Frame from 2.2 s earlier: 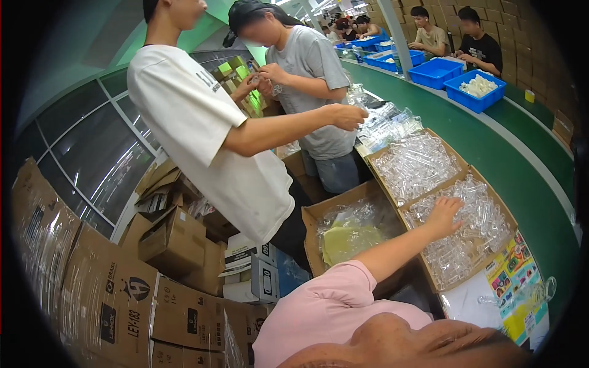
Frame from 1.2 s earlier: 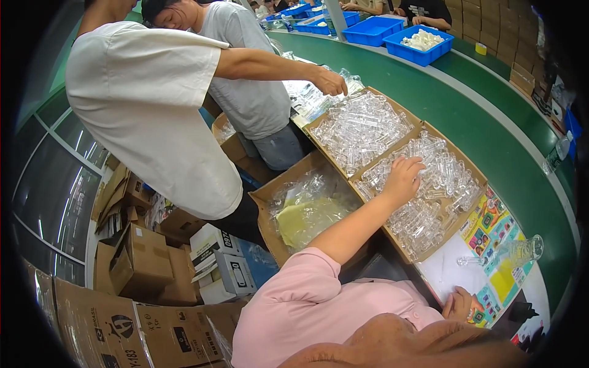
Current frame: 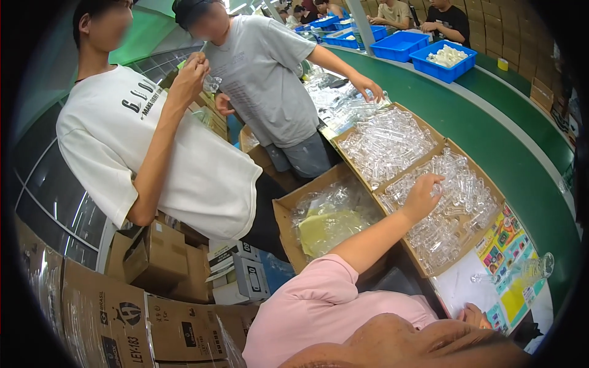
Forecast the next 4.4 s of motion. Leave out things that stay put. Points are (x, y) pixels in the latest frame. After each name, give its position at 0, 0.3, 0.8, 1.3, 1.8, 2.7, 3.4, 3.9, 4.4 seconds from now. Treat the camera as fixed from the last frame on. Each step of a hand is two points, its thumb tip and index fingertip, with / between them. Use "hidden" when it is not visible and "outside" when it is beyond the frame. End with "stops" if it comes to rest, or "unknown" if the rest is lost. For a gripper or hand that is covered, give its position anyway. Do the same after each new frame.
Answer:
left hand: (442, 190)/(440, 180) (440, 190)/(434, 186) (434, 189)/(435, 179) (443, 190)/(440, 178) (443, 190)/(439, 181) (439, 194)/(436, 182) (440, 194)/(437, 187) (444, 205)/(437, 194) (441, 206)/(435, 195)

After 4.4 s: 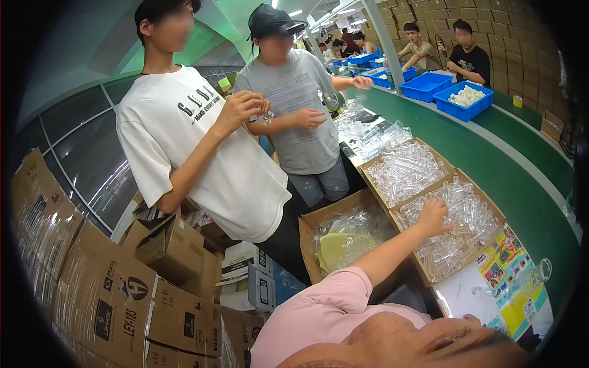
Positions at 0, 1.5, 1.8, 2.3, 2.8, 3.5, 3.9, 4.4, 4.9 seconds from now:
left hand: (451, 227)/(446, 217) (453, 217)/(455, 204) (453, 218)/(452, 212) (456, 223)/(455, 218) (457, 221)/(454, 211) (458, 225)/(457, 217) (458, 233)/(456, 228) (457, 240)/(457, 230) (457, 270)/(460, 251)

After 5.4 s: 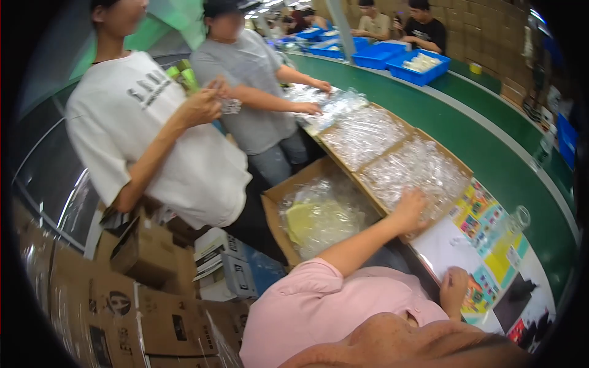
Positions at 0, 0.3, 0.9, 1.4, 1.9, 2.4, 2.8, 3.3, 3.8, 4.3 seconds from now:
small clear glass tube: hidden hidden hidden (424, 193) (417, 196) (411, 192) (412, 193) stops
left hand: (428, 222)/(427, 207) (429, 221)/(431, 203) (427, 228)/(436, 210) (425, 203)/(428, 184) (422, 201)/(421, 191) (416, 194)/(415, 187) (414, 198)/(417, 187) (411, 199)/(417, 191) (411, 198)/(418, 192) (413, 198)/(421, 194)

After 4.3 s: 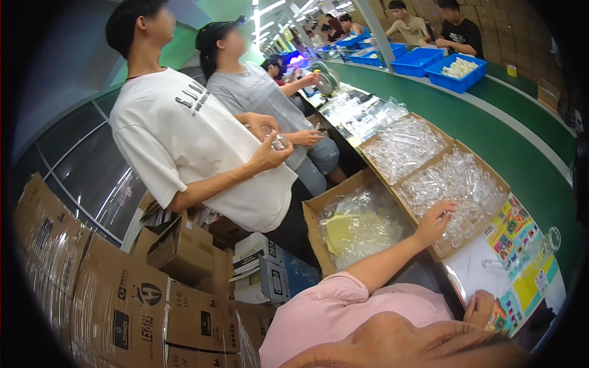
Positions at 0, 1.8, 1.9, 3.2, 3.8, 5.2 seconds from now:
small clear glass tube: (447, 213) (454, 216) stops

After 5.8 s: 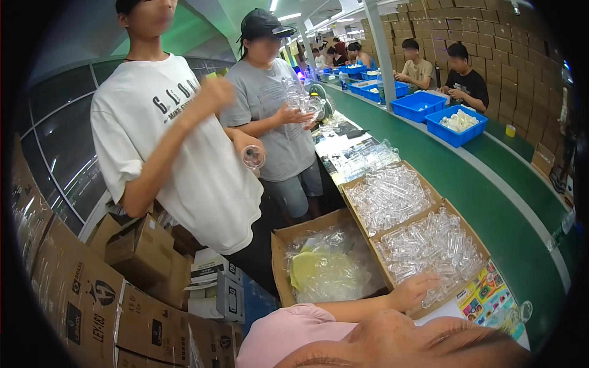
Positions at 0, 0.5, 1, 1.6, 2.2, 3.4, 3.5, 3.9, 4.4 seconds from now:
left hand: (424, 291)/(440, 284) (423, 289)/(438, 283) (425, 283)/(439, 276) (425, 279)/(437, 272) (425, 281)/(439, 272) stops
right hand: (433, 354)/(442, 341) (434, 354)/(442, 341) (429, 352)/(443, 343) (424, 355)/(441, 343) stops

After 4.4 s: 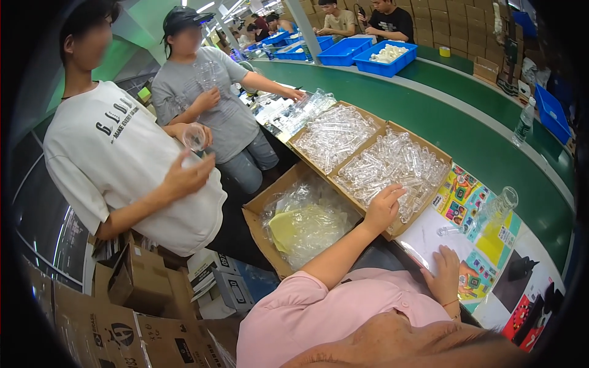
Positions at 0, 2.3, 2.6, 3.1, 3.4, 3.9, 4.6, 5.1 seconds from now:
left hand: (395, 200)/(404, 190) (402, 204)/(404, 195) (402, 200)/(405, 191) (398, 201)/(405, 191) (394, 199)/(402, 189) (395, 203)/(404, 196) (405, 210)/(408, 201) (405, 218)/(407, 207)

